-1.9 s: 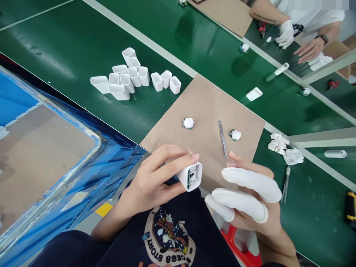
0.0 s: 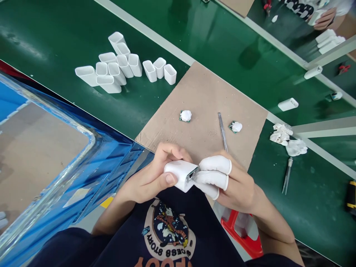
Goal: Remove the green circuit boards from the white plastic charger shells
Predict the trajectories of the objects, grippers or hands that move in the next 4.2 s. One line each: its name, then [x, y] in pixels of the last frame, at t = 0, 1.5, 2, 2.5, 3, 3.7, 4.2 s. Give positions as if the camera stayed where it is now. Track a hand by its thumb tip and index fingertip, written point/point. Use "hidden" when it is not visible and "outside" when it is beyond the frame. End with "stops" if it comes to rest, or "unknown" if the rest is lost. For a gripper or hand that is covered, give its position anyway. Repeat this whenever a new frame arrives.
white plastic charger shell: [181, 175] [167, 113] [181, 120] [214, 97] [240, 79] [261, 85] [261, 85]
white plastic charger shell: [108, 85] [108, 85] [108, 85] [108, 85] [108, 85] [100, 80] [137, 122]
left hand: [177, 181]/[182, 161] [172, 119]/[175, 115] [182, 119]/[180, 108] [170, 110]/[170, 98] [114, 87]/[101, 84] [108, 86]/[95, 70] [142, 133]/[123, 97]

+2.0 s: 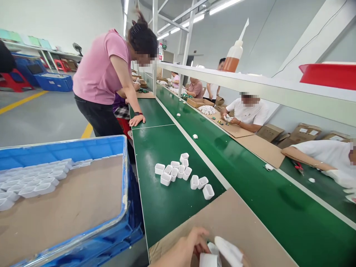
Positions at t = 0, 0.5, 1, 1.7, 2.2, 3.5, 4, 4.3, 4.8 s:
white plastic charger shell: [209, 260] [254, 248] [289, 239] outside stops
white plastic charger shell: [166, 179] [166, 179] [166, 179] [167, 179] [177, 249] outside outside outside outside
green circuit board: [195, 136] [195, 136] [195, 136] [206, 145] [203, 224] outside outside outside outside
left hand: [211, 263]/[210, 236] [203, 240]/[205, 222] [169, 183]/[164, 175] [168, 183]/[168, 172] [171, 260]/[181, 224] outside outside outside outside

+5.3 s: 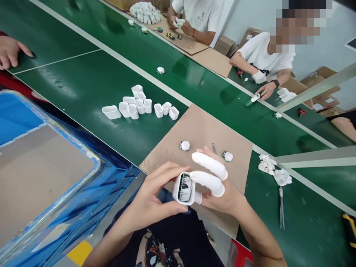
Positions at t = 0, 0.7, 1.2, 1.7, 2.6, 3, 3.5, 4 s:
white plastic charger shell: [184, 189] [182, 199] [181, 193] [180, 188] [186, 179] [229, 117] [240, 123] [240, 123]
green circuit board: [185, 188] [186, 196] [186, 191] [181, 186] [191, 180] [232, 113] hidden hidden
green circuit board: [161, 70] [161, 70] [161, 70] [161, 70] [161, 70] [161, 70] [161, 70] [210, 60]
left hand: [190, 209]/[192, 169] [187, 218]/[195, 175] [185, 206]/[191, 173] [184, 207]/[187, 167] [189, 192]/[189, 153] [138, 122]/[129, 114] unknown
right hand: [185, 189]/[184, 179] [196, 186]/[191, 188] [194, 190]/[187, 190] [198, 195]/[187, 192] [186, 191]/[183, 167] [223, 114]/[224, 112] [213, 110]/[215, 104] [205, 105]/[208, 102]

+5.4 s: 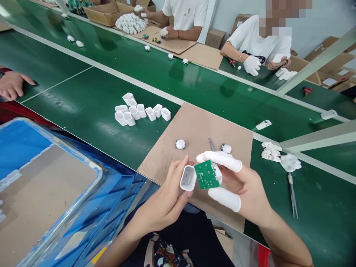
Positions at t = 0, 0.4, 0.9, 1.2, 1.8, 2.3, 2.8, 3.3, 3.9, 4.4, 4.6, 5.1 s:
white plastic charger shell: [188, 179] [185, 190] [186, 190] [186, 188] [188, 183] [186, 187] [185, 187] [186, 184] [191, 182] stops
green circuit board: [207, 175] [194, 202] [193, 199] [192, 194] [189, 182] [184, 183] [181, 183] [181, 181] [194, 179] stops
left hand: [190, 190]/[191, 158] [187, 194]/[189, 169] [187, 193]/[190, 168] [184, 190]/[189, 166] [193, 196]/[190, 164] [189, 195]/[187, 167] [187, 192]/[188, 168] [192, 205]/[188, 164] [195, 198]/[193, 162] [195, 193]/[193, 161] [193, 189]/[193, 161] [191, 187]/[194, 163]
right hand: [206, 193]/[207, 157] [198, 216]/[193, 204] [194, 211]/[191, 198] [192, 204]/[190, 188] [185, 216]/[186, 178] [189, 206]/[186, 183] [202, 199]/[190, 197] [219, 147]/[220, 148] [211, 169]/[197, 173] [207, 177]/[191, 173] [205, 174]/[191, 174] [203, 175]/[190, 174]

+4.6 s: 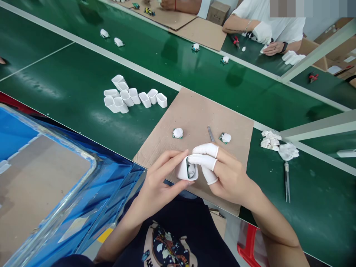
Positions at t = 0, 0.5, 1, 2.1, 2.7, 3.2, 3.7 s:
white plastic charger shell: [187, 168] [188, 171] [187, 178] [178, 179] [177, 178] [183, 171] [203, 141]
green circuit board: [191, 168] [192, 171] [188, 178] [199, 176] [194, 176] [186, 160] hidden
left hand: [191, 179]/[191, 151] [189, 177]/[193, 153] [190, 189]/[189, 157] [191, 193]/[185, 162] [192, 194]/[183, 159] [185, 175]/[179, 148] [165, 137]/[159, 120]
right hand: [205, 164]/[189, 164] [202, 165]/[188, 164] [205, 176]/[209, 180] [202, 162]/[199, 169] [213, 153]/[230, 171] [196, 172]/[186, 162] [194, 126]/[195, 113]

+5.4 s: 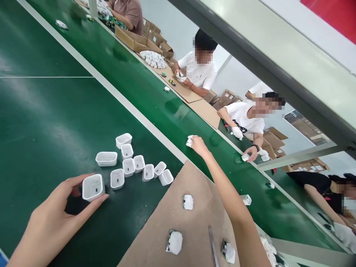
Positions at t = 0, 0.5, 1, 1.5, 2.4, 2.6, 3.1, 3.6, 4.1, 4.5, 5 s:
white plastic charger shell: [93, 188] outside outside outside outside outside outside outside outside outside outside
green circuit board: [190, 142] outside outside outside hidden hidden hidden hidden hidden hidden outside
left hand: [102, 190]/[91, 179] outside outside outside outside outside outside outside outside outside outside
right hand: [184, 140]/[185, 137] outside/[194, 256] outside outside unknown

